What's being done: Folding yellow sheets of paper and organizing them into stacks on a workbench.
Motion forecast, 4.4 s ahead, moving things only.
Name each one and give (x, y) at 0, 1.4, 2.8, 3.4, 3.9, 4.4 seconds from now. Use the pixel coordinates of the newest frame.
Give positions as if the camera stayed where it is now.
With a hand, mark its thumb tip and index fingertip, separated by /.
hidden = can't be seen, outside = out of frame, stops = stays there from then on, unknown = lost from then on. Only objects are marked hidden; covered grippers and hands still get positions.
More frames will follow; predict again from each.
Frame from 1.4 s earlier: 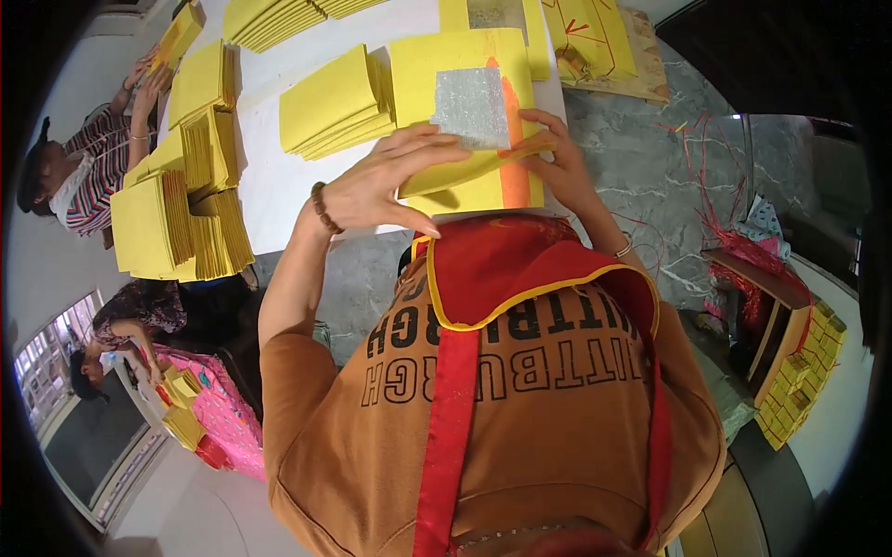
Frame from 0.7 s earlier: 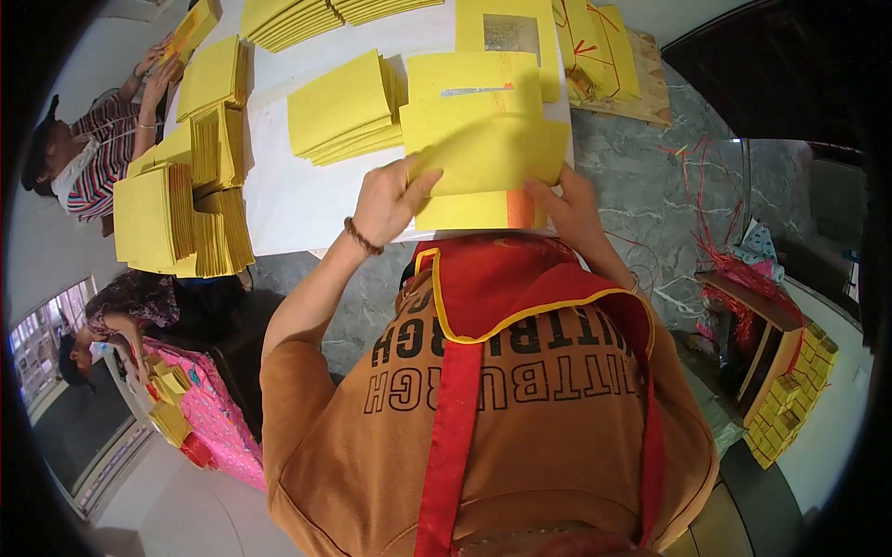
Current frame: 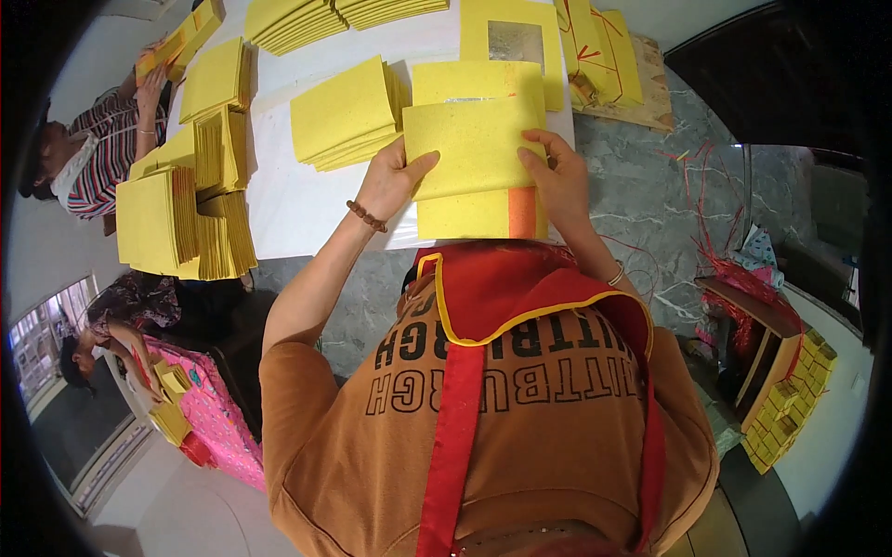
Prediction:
yellow paper sheet with silver foil: (471, 146) (469, 145) (352, 112) (340, 107) stops
left hand: (435, 158)/(434, 144) (477, 187)/(488, 147) (351, 153)/(364, 101) (477, 230)/(493, 198) (476, 202)/(475, 197) (471, 196)/(471, 198)
right hand: (521, 151)/(522, 136) (517, 195)/(511, 161) (532, 182)/(530, 168) (533, 175)/(527, 164) (538, 168)/(529, 160) (543, 164)/(529, 160)

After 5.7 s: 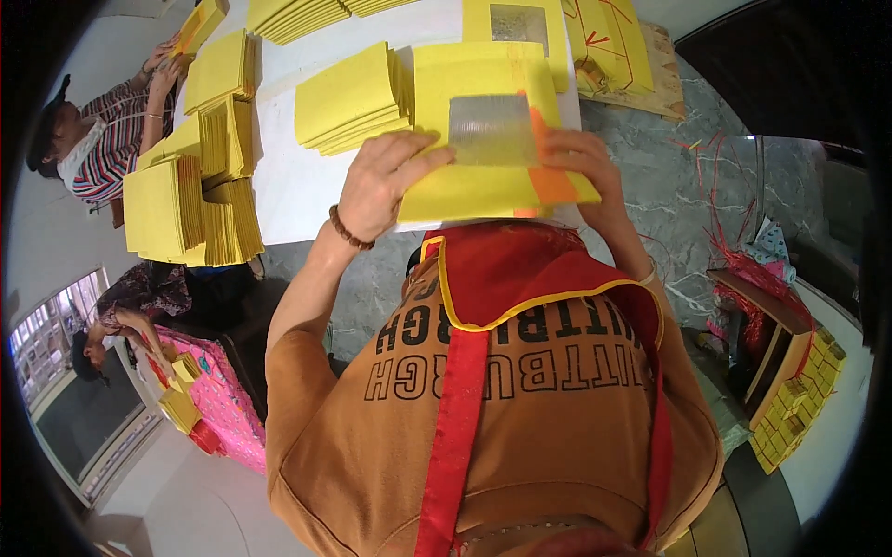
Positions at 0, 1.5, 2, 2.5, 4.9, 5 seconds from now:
yellow paper sheet with silver foil: (491, 136) (480, 137) (484, 138) (476, 116) (340, 90) (340, 90)
yellow paper sheet with silver foil: hidden hidden hidden (486, 162) (484, 120) (483, 118)
left hand: (429, 176)/(448, 151) (502, 171)/(506, 126) (505, 192)/(506, 131) (445, 135)/(479, 92) (477, 169)/(474, 167) (473, 166)/(470, 162)
right hand: (554, 168)/(546, 158) (529, 143)/(545, 116) (533, 161)/(550, 127) (586, 135)/(567, 120) (545, 167)/(536, 146) (535, 170)/(534, 147)

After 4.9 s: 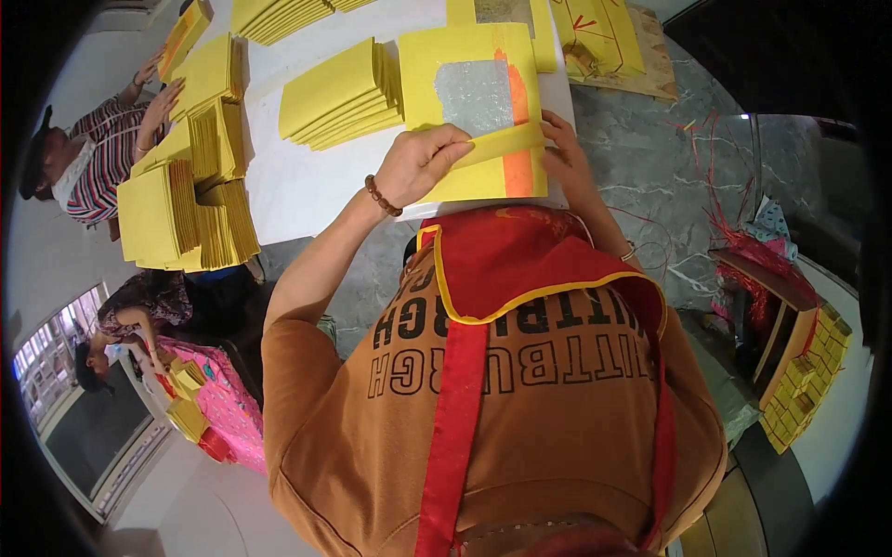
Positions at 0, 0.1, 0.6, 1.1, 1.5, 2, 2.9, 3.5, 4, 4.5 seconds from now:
yellow paper sheet with silver foil: (471, 100) (471, 100) (476, 106) (470, 123) (475, 115) (475, 109) (475, 109) (476, 110) (308, 61) (333, 88)
left hand: (468, 152)/(465, 150) (463, 148)/(460, 146) (418, 137)/(428, 118) (423, 152)/(417, 147) (427, 124)/(408, 135) (428, 112)/(409, 121) (499, 143)/(507, 100) (479, 151)/(501, 112) (314, 94)/(324, 55) (342, 132)/(352, 88)
right hand: (537, 146)/(527, 127) (527, 150)/(525, 128) (531, 129)/(529, 111) (528, 138)/(528, 132) (530, 124)/(543, 97) (529, 118)/(543, 95) (517, 137)/(548, 98) (539, 138)/(542, 113) (552, 131)/(542, 118) (552, 135)/(541, 127)

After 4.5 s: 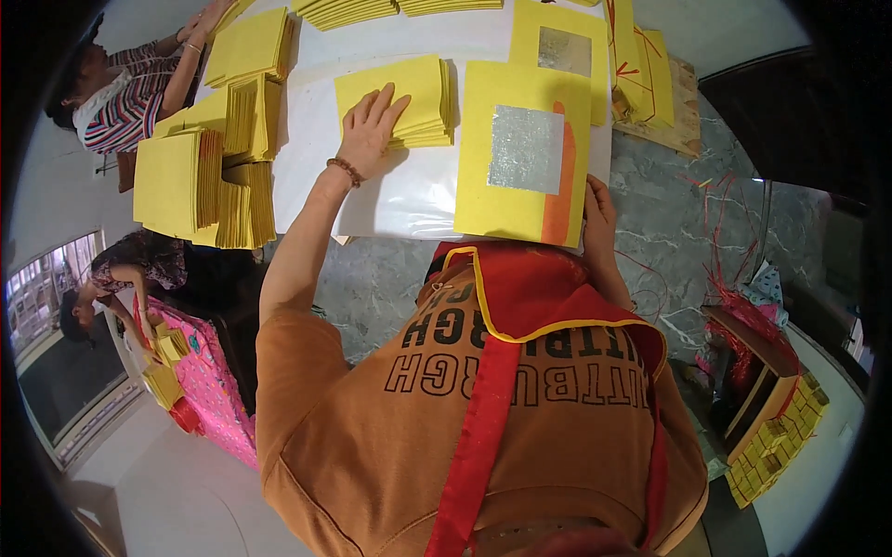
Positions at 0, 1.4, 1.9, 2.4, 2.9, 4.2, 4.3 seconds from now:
left hand: (385, 138)/(406, 97) (513, 240)/(536, 204) (518, 215)/(515, 209) (513, 196)/(509, 193) (510, 195)/(525, 189) (493, 227)/(511, 176) (484, 226)/(503, 170)
right hand: (587, 186)/(577, 175) (570, 187)/(571, 175) (572, 185)/(568, 175) (594, 183)/(571, 172) (567, 196)/(570, 174) (557, 198)/(570, 177) (557, 197)/(570, 177)

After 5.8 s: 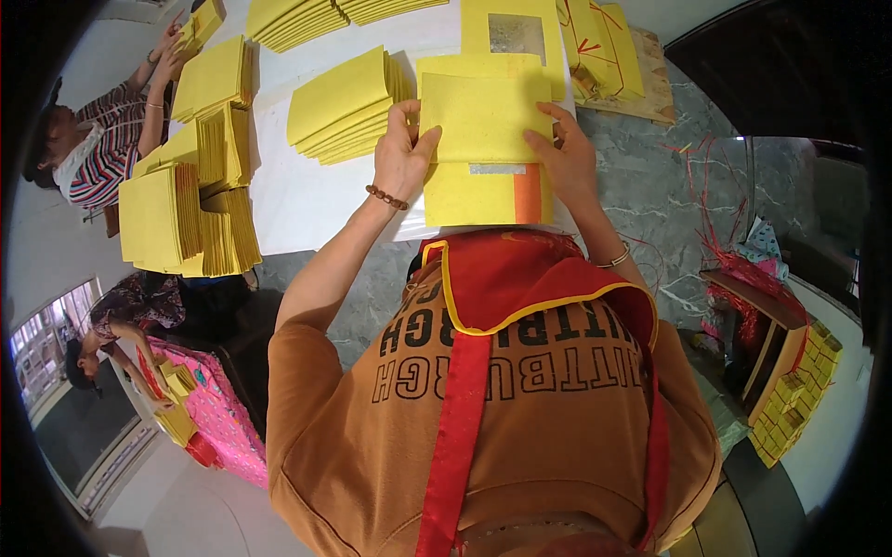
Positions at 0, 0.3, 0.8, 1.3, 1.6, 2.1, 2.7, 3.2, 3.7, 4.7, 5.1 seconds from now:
yellow paper sheet with silver foil: (485, 118) (485, 120) (483, 125) (485, 120) (489, 117) (399, 68) (355, 96) (358, 97) (319, 115) hidden hidden
stack of folded yellow papers: (347, 110) (347, 110) (347, 110) (347, 110) (347, 110) (347, 110) (358, 114) (360, 112) (321, 120) (322, 120) (302, 125)
left hand: (437, 130)/(419, 110) (433, 128)/(421, 96) (502, 157)/(504, 110) (499, 169)/(515, 123) (490, 165)/(510, 127) (381, 104)/(401, 62) (335, 117)/(331, 89) (322, 108)/(332, 116) (296, 137)/(295, 120) (339, 169)/(310, 138) (242, 189)/(224, 156)
right hand: (529, 137)/(540, 109) (530, 136)/(538, 112) (521, 144)/(540, 114) (533, 151)/(546, 124) (539, 152)/(548, 126) (587, 127)/(590, 97) (374, 93)/(390, 66) (378, 87)/(406, 70) (331, 92)/(365, 62) (356, 124)/(336, 75) (338, 110)/(328, 89)

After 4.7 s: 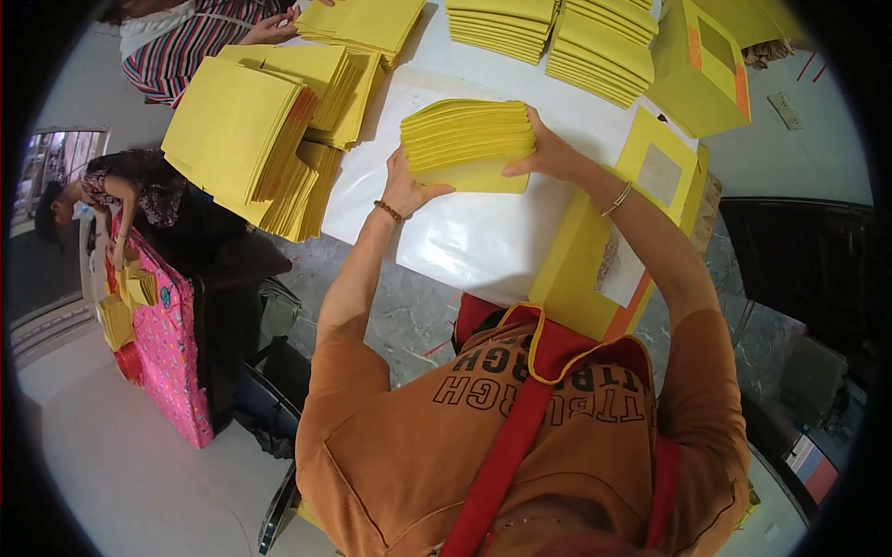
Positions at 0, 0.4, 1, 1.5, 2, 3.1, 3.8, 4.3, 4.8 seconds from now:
stack of folded yellow papers: (467, 143) (465, 146) (454, 132) (466, 154) (480, 151) (611, 167) (665, 239) (658, 238) (658, 241)
left hand: (448, 195)/(436, 147) (379, 174)/(355, 113) (446, 164)/(344, 110) (474, 210)/(395, 126) (483, 209)/(449, 142) (575, 174)/(556, 110) (641, 247)/(636, 174) (628, 239)/(637, 200) (632, 240)/(647, 200)
right hand: (502, 172)/(503, 109) (512, 158)/(498, 123) (514, 148)/(516, 67) (499, 200)/(482, 124) (514, 208)/(495, 153) (612, 146)/(569, 135) (648, 194)/(609, 181) (640, 194)/(603, 183) (635, 197)/(604, 181)

